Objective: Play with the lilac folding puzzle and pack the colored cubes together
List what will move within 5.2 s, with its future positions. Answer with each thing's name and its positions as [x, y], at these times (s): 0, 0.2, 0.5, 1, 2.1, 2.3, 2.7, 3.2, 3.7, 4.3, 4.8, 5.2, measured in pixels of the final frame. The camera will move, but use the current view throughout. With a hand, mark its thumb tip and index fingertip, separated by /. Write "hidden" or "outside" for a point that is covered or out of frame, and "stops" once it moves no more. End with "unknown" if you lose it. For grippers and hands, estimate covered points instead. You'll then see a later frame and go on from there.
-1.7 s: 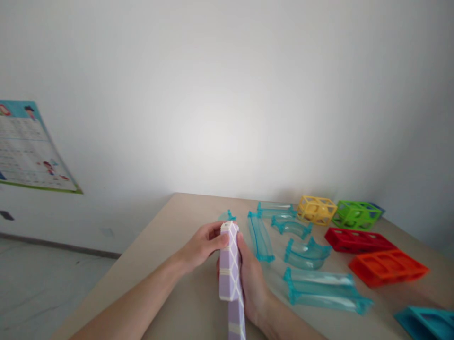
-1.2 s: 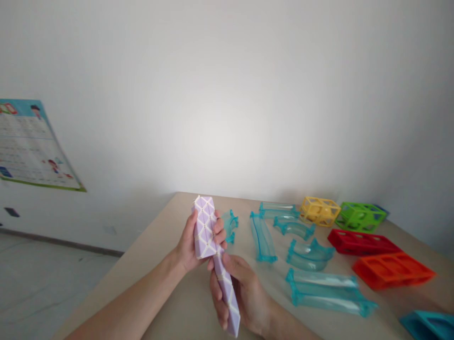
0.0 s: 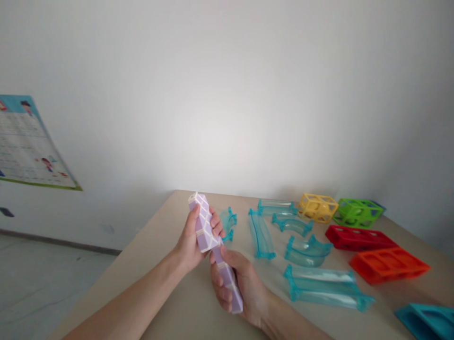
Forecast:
lilac folding snake puzzle: [213, 246] [215, 246] [230, 242] [223, 240] [225, 225] [232, 227] [217, 233] [225, 233] [213, 225] [216, 225] [214, 229] [206, 231]
left hand: [199, 202]/[212, 214] [186, 202]/[212, 213] [223, 232]/[230, 224] [217, 236]/[224, 227] [230, 241]/[221, 241] [229, 238]/[230, 232] [213, 215]/[221, 235] [228, 220]/[225, 232] [215, 212]/[214, 222] [220, 220]/[216, 223] [218, 221]/[212, 229] [199, 218]/[202, 231]
right hand: [223, 242]/[212, 261] [224, 244]/[213, 262] [236, 242]/[229, 262] [231, 243]/[223, 267] [211, 252]/[219, 271] [217, 249]/[213, 268] [212, 264]/[212, 276] [215, 265]/[214, 269] [219, 252]/[220, 264] [214, 257]/[222, 279] [212, 260]/[218, 285] [216, 256]/[209, 282]

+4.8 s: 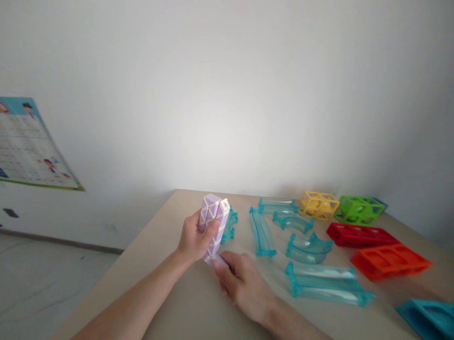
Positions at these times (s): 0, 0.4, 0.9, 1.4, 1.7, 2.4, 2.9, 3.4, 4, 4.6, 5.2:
lilac folding snake puzzle: [215, 227] [207, 229] [211, 223] [221, 216] [231, 211] [237, 209] [237, 211] [239, 213] [237, 211] [239, 214] [239, 220]
left hand: [219, 219]/[213, 227] [201, 216]/[204, 229] [210, 210]/[207, 225] [226, 218]/[223, 224] [234, 242]/[232, 222] [229, 229]/[225, 223] [231, 235]/[234, 227] [233, 243]/[235, 230] [226, 234]/[231, 225] [227, 236]/[230, 225] [227, 244]/[230, 230]
right hand: [214, 257]/[220, 281] [217, 254]/[211, 278] [213, 253]/[214, 276] [225, 242]/[225, 257] [234, 237]/[236, 254] [238, 234]/[230, 243] [229, 247]/[230, 244] [235, 233]/[239, 249] [229, 232]/[236, 249] [229, 235]/[237, 248] [228, 237]/[235, 247]

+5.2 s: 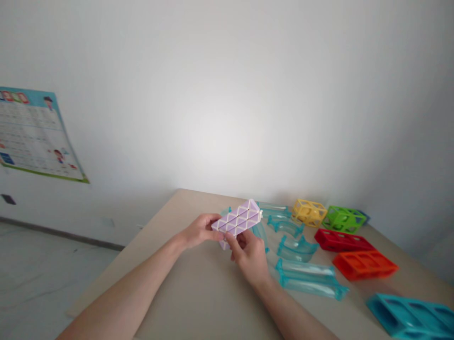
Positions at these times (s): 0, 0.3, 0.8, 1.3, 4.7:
lilac folding snake puzzle: [238, 219] [238, 220] [236, 221] [235, 220] [254, 285]
small curved teal track: [227, 212] [227, 212] [227, 212] hidden [230, 222]
left hand: [226, 239]/[229, 228] [225, 239]/[228, 226] [223, 236]/[227, 225] [221, 236]/[224, 223] [223, 239]/[227, 216]
right hand: [227, 234]/[232, 243] [227, 235]/[233, 245] [226, 241]/[229, 241] [222, 236]/[226, 238] [180, 295]/[192, 290]

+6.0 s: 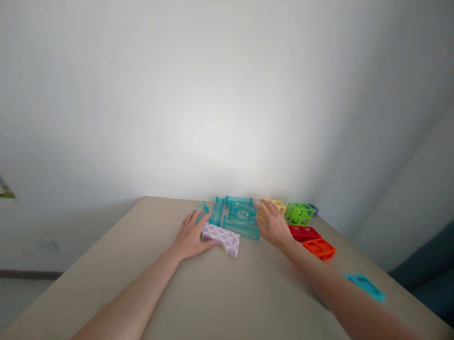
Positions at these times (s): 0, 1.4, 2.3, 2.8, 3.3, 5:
yellow cube block: [273, 208] [297, 234] [291, 243] [303, 244] [219, 285] [168, 243]
green cube block: [299, 213] [318, 229] [345, 294] [344, 291] [237, 334] [209, 251]
red cube row: [304, 232] [310, 252] [300, 270] [270, 280] [160, 272] [131, 299]
orange cube row: [319, 248] [325, 268] [321, 307] [291, 321] [174, 296] [148, 314]
light blue cube row: [364, 286] [347, 293] outside outside [172, 337] [169, 333]
left hand: [214, 241]/[210, 214] [210, 236]/[212, 219] [334, 333]/[330, 291] outside/[293, 296] [172, 317]/[183, 275] unknown
right hand: [259, 217]/[254, 204] [326, 233]/[318, 222] [293, 248]/[293, 239] [307, 237]/[308, 250] [229, 268]/[230, 291] [157, 297]/[155, 255]

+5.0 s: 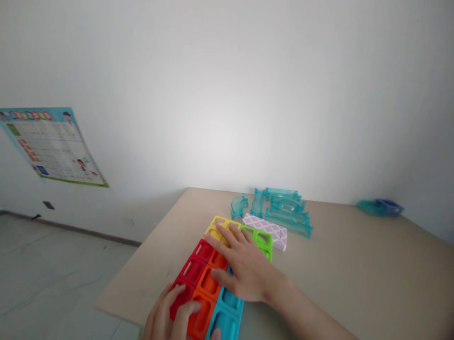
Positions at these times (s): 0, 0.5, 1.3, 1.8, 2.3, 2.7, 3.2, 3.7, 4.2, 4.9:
yellow cube block: [221, 230] [223, 229] [224, 230] [223, 230] [223, 230] [212, 245] [210, 250] [210, 278] [216, 290] [219, 294]
green cube block: [260, 243] [261, 244] [261, 246] [260, 246] [260, 244] [250, 248] [238, 247] [236, 238] [229, 240] [230, 243]
red cube row: [192, 272] [190, 267] [189, 267] [189, 266] [197, 264] [188, 294] [190, 293] [227, 307] [257, 319] [254, 318]
orange cube row: [206, 288] [204, 285] [200, 290] [199, 288] [211, 285] [209, 297] [214, 297] [247, 309] [287, 323] [285, 327]
light blue cube row: [228, 310] [221, 313] [218, 311] [214, 319] [229, 310] [233, 304] [240, 302] [265, 289] [293, 275] [286, 268]
red, orange and blue cube strip: hidden [194, 309] [185, 312] [185, 309] [156, 255] [188, 211] stops
right hand: [212, 276]/[206, 239] [212, 275]/[200, 252] [210, 274]/[196, 254] [208, 276]/[196, 260] [213, 285]/[197, 270] [214, 320]/[192, 300] [226, 256]/[232, 233] [219, 298]/[230, 242] [226, 300]/[227, 244] [225, 305]/[229, 240]

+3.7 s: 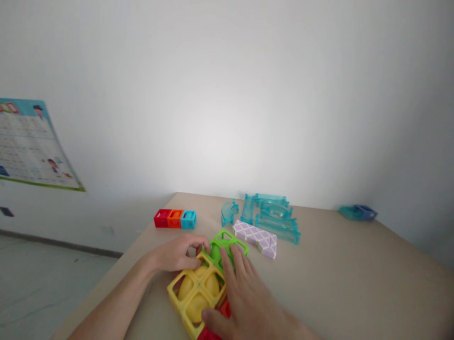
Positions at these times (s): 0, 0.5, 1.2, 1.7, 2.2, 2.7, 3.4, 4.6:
yellow cube block: [198, 294] [205, 307] [207, 311] [208, 309] [206, 311] [208, 314] [208, 314] [213, 315]
red cube row: [216, 326] [248, 339] stops
orange cube row: [237, 327] [279, 339] outside outside hidden hidden hidden hidden
light blue cube row: [257, 303] [285, 286] [279, 281] stops
green and yellow cube pair: hidden hidden hidden hidden [203, 274] [201, 274] [196, 270] [208, 234]
left hand: [197, 265]/[207, 259] [198, 274]/[196, 276] [202, 279]/[202, 281] [198, 277]/[198, 279] [200, 277]/[202, 278] [196, 276]/[197, 278] [191, 272]/[190, 274] [204, 231]/[203, 228]
right hand: [208, 317]/[220, 252] [216, 318]/[218, 254] [215, 325]/[219, 250] [217, 316]/[222, 251] [220, 328]/[200, 305] outside/[204, 322] outside/[206, 316] outside/[211, 317]

